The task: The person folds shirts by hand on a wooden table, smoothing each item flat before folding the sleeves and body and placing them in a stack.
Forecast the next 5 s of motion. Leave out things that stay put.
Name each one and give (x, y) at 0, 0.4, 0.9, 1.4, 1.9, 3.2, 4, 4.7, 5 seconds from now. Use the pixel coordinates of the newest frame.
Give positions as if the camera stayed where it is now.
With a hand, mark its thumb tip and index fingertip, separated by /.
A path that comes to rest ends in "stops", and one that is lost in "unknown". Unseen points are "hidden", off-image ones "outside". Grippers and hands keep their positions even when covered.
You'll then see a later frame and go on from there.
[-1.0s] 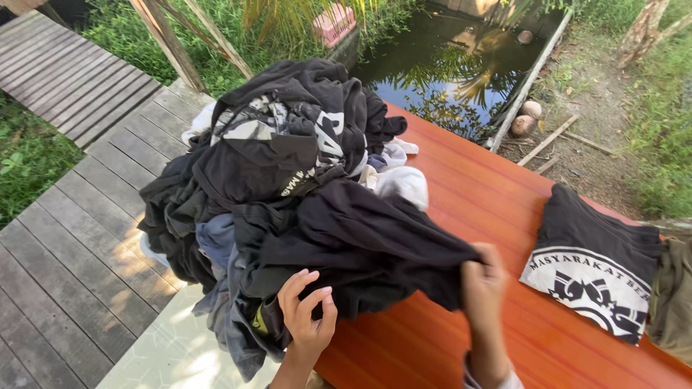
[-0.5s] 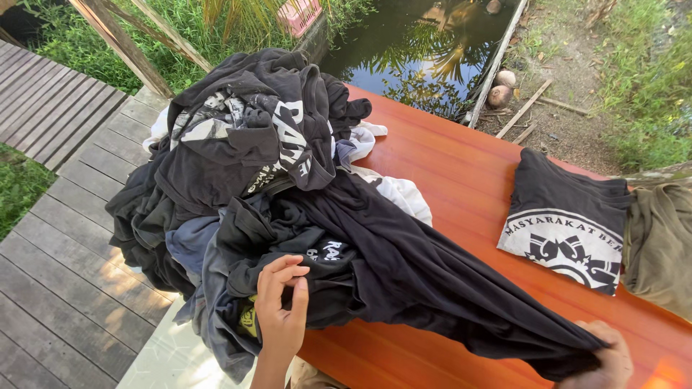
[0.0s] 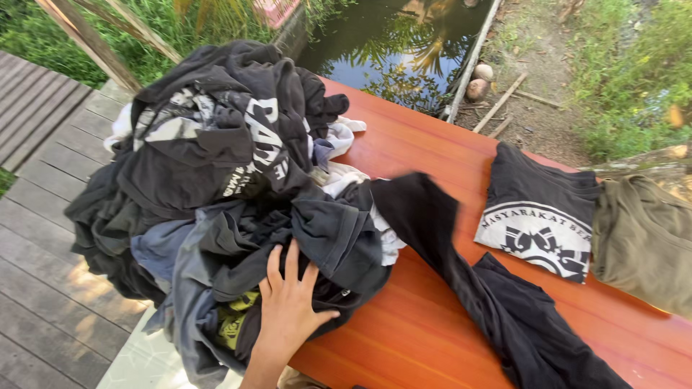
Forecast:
black T-shirt with pink print: (497, 303) (512, 298) (528, 305) (483, 296) (468, 290) (477, 264) (505, 322) (506, 323) (440, 295)
dark grey T-shirt: (330, 238) (322, 215) (365, 164) stops
white garment: (362, 200) (362, 200) (362, 200) (362, 200) (362, 200) (362, 200) (358, 156) (419, 154) (419, 154)
left hand: (336, 316)/(321, 251) (312, 245)/(299, 235) (330, 241)/(307, 207) (399, 260)/(393, 238) (419, 256)/(419, 228) (337, 306)/(346, 279) (340, 212)/(328, 193) (331, 268)/(332, 259) (212, 233)/(214, 215)
right hand: (621, 348)/(629, 343) (606, 343)/(617, 343) (526, 327)/(531, 317) (433, 325)/(428, 330) (473, 323)/(488, 292) (488, 307)/(489, 297) (589, 359)/(575, 334) (583, 313)/(585, 313) outside

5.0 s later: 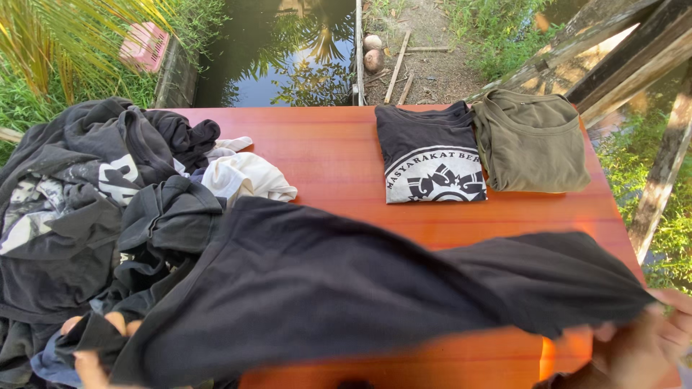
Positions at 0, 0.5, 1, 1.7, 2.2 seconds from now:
black T-shirt with pink print: (368, 286) (374, 227) (385, 219) (398, 290) (400, 288)
left hand: (113, 323)/(110, 303) (228, 251)/(181, 226) (337, 280)/(336, 272) outside (368, 305)/(374, 261)
right hand: (634, 304)/(638, 298) (515, 236)/(522, 211) (511, 233)/(507, 231) (437, 310)/(446, 312) (443, 268)/(456, 236)

